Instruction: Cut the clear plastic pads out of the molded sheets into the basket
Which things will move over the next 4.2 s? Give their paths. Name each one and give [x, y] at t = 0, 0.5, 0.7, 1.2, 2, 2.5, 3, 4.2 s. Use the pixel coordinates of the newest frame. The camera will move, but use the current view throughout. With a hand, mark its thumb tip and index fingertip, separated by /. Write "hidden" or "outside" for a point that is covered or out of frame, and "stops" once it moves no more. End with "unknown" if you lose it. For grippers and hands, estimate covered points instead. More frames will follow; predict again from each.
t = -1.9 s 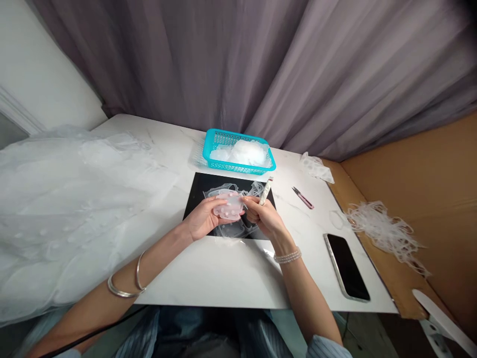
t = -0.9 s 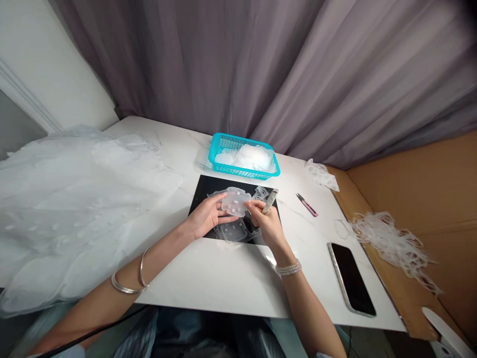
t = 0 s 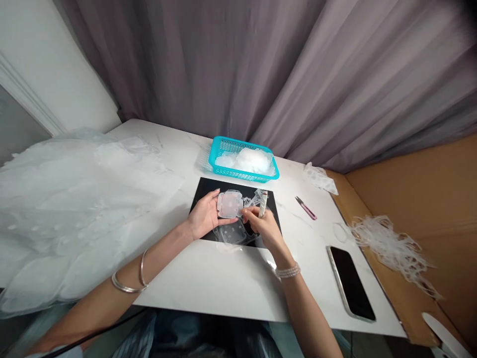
clear plastic pad: [230, 204] [239, 200] [244, 196] [254, 190] hidden hidden hidden hidden
clear molded plastic sheet: [241, 225] [241, 225] [241, 225] [239, 216] [236, 214] [234, 213] [233, 220] [221, 219]
white craft knife: [263, 204] [270, 199] [259, 168] [266, 176] [269, 200] [271, 216] [329, 228] [243, 207]
left hand: [221, 189]/[236, 194] [220, 190]/[231, 195] [231, 205]/[237, 199] [231, 226]/[239, 214] [227, 221]/[235, 208] [241, 237]/[239, 216] [240, 239]/[240, 216] [226, 230]/[221, 214]
right hand: [243, 208]/[244, 218] [255, 195]/[254, 201] [258, 169]/[256, 170] [261, 181]/[265, 185] unknown

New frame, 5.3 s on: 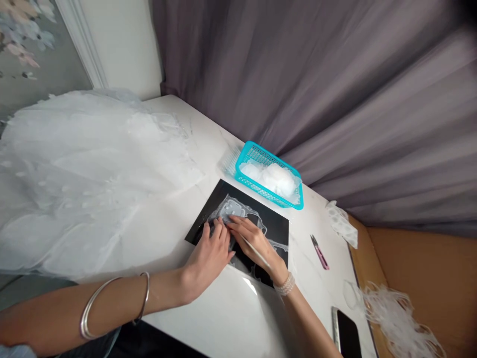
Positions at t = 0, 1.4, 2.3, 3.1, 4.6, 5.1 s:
clear plastic pad: [233, 210] [238, 228] [235, 227] [233, 212] [242, 219] [238, 214]
clear molded plastic sheet: [240, 244] [251, 255] [245, 254] [258, 247] stops
white craft knife: [253, 250] [293, 253] [261, 210] [266, 210] [269, 229] [269, 229]
left hand: [231, 248]/[228, 228] [239, 201]/[250, 214] [247, 230]/[245, 236] [232, 197]/[239, 196] [250, 226]/[250, 219] [250, 223]/[248, 216]
right hand: [234, 233]/[223, 225] [279, 230]/[258, 228] [243, 216]/[244, 228] [251, 214]/[247, 220] [314, 249]/[320, 247] [318, 251]/[318, 251]

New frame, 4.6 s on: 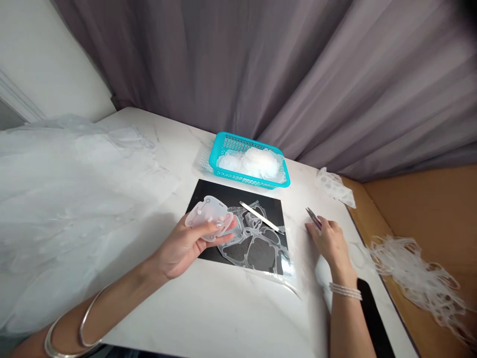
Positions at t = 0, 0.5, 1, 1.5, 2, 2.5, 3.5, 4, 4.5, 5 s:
clear plastic pad: [209, 218] [205, 215] [199, 216] [198, 219] [199, 223] [199, 224] [200, 224] [199, 223] stops
pink thread snips: [315, 219] [314, 218] [284, 209] [229, 228] [229, 237] [228, 237] [228, 238] [233, 235] [234, 241] [235, 242]
left hand: [224, 222]/[225, 214] [223, 219]/[222, 211] [221, 216]/[216, 222] [218, 221]/[208, 221] [220, 226]/[209, 225] [220, 226]/[207, 227] [220, 226]/[207, 226] [219, 225]/[209, 223] [217, 230]/[213, 223] [218, 231]/[213, 225]
right hand: [312, 222]/[318, 217] [317, 222]/[318, 221] [290, 212]/[285, 212] [229, 232]/[232, 257] [224, 242]/[228, 265] [225, 241]/[225, 265] [224, 241]/[224, 266] [230, 238]/[231, 265] [230, 241]/[238, 269] [229, 243]/[238, 270]

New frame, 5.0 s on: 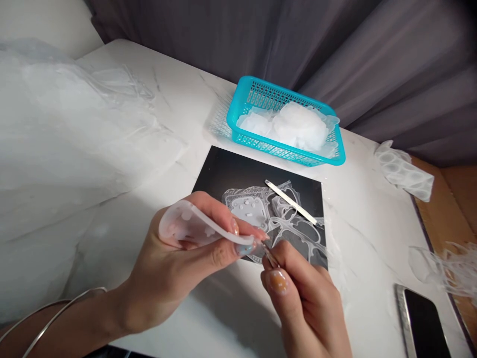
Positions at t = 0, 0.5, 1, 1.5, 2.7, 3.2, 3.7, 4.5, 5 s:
clear plastic pad: [200, 226] [201, 227] [202, 228] [209, 204] [277, 98] hidden hidden hidden hidden
clear plastic pad: [248, 211] [248, 211] [248, 211] [248, 211] [248, 211] [248, 211] [248, 211] hidden outside
clear molded plastic sheet: [277, 223] [277, 223] [277, 223] [277, 223] [277, 223] [277, 223] [323, 333] hidden hidden
white craft knife: [292, 202] [292, 202] [292, 202] [292, 202] [292, 202] [287, 197] [290, 196] [409, 215] outside
pink thread snips: [271, 257] [270, 256] [269, 254] [356, 193] hidden [363, 228] stops
left hand: [243, 239]/[238, 239] [245, 240]/[241, 237] [245, 241]/[239, 238] [236, 203]/[239, 206] [274, 71]/[272, 83] [228, 185]/[222, 177] [234, 230]/[227, 214] unknown
right hand: [263, 264]/[272, 301] [266, 263]/[274, 303] [265, 260]/[282, 307] [360, 202]/[351, 228] [393, 212]/[404, 203] [300, 204]/[302, 196] [307, 207]/[302, 204] [428, 217]/[423, 212] outside

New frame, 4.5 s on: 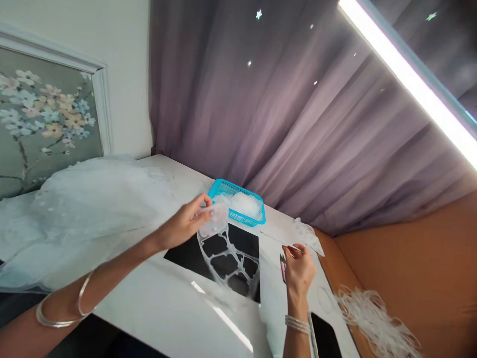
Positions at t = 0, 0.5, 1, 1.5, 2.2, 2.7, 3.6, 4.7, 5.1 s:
clear plastic pad: [214, 216] [239, 250] [225, 241] [222, 240] [222, 240] [222, 240] [222, 240] [216, 244] [209, 247]
clear molded plastic sheet: [227, 255] [206, 289] [218, 273] [217, 277] [211, 286] [208, 294] [211, 283] [205, 257] [205, 259]
white craft knife: [282, 244] [324, 285] [261, 254] [254, 246] [237, 255] [236, 268] [232, 273] [256, 260] [241, 238]
left hand: [214, 211]/[208, 212] [255, 238]/[256, 241] [216, 249]/[222, 244] [211, 272]/[219, 256] [212, 272]/[216, 251] [208, 273]/[215, 255] [212, 269]/[218, 256] [217, 237]/[224, 240] [215, 244]/[206, 256]
right hand: [286, 243]/[292, 246] [306, 251]/[295, 251] [250, 242]/[245, 239] [237, 239]/[234, 246] [220, 246]/[217, 249] [223, 253]/[219, 257] [225, 251]/[214, 243] [248, 242]/[229, 243] [219, 235]/[232, 236]

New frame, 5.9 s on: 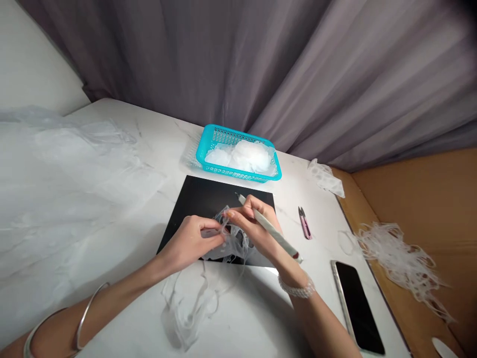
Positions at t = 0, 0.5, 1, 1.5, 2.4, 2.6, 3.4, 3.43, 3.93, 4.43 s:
clear plastic pad: [216, 242] [214, 230] [208, 218] [224, 218] [221, 217] [218, 221] [219, 208] [221, 208] [224, 205] [224, 220]
white craft knife: [270, 228] [269, 230] [281, 222] [278, 221] [279, 225] [275, 223] [263, 225] [265, 224] [269, 224] [265, 231]
left hand: [226, 236]/[226, 240] [217, 216]/[218, 218] [201, 196]/[211, 198] [211, 217]/[217, 199] [206, 210]/[209, 207] [209, 210]/[213, 202] [208, 206]/[216, 197] [208, 207]/[216, 197] [205, 206]/[211, 191] [214, 219]/[218, 208]
right hand: [230, 214]/[254, 218] [245, 211]/[262, 219] [249, 207]/[271, 209] [240, 207]/[262, 211] [239, 210]/[262, 212] [239, 209]/[259, 211] [230, 214]/[248, 218] [231, 213]/[249, 218] [235, 209]/[254, 217] [243, 208]/[255, 216]

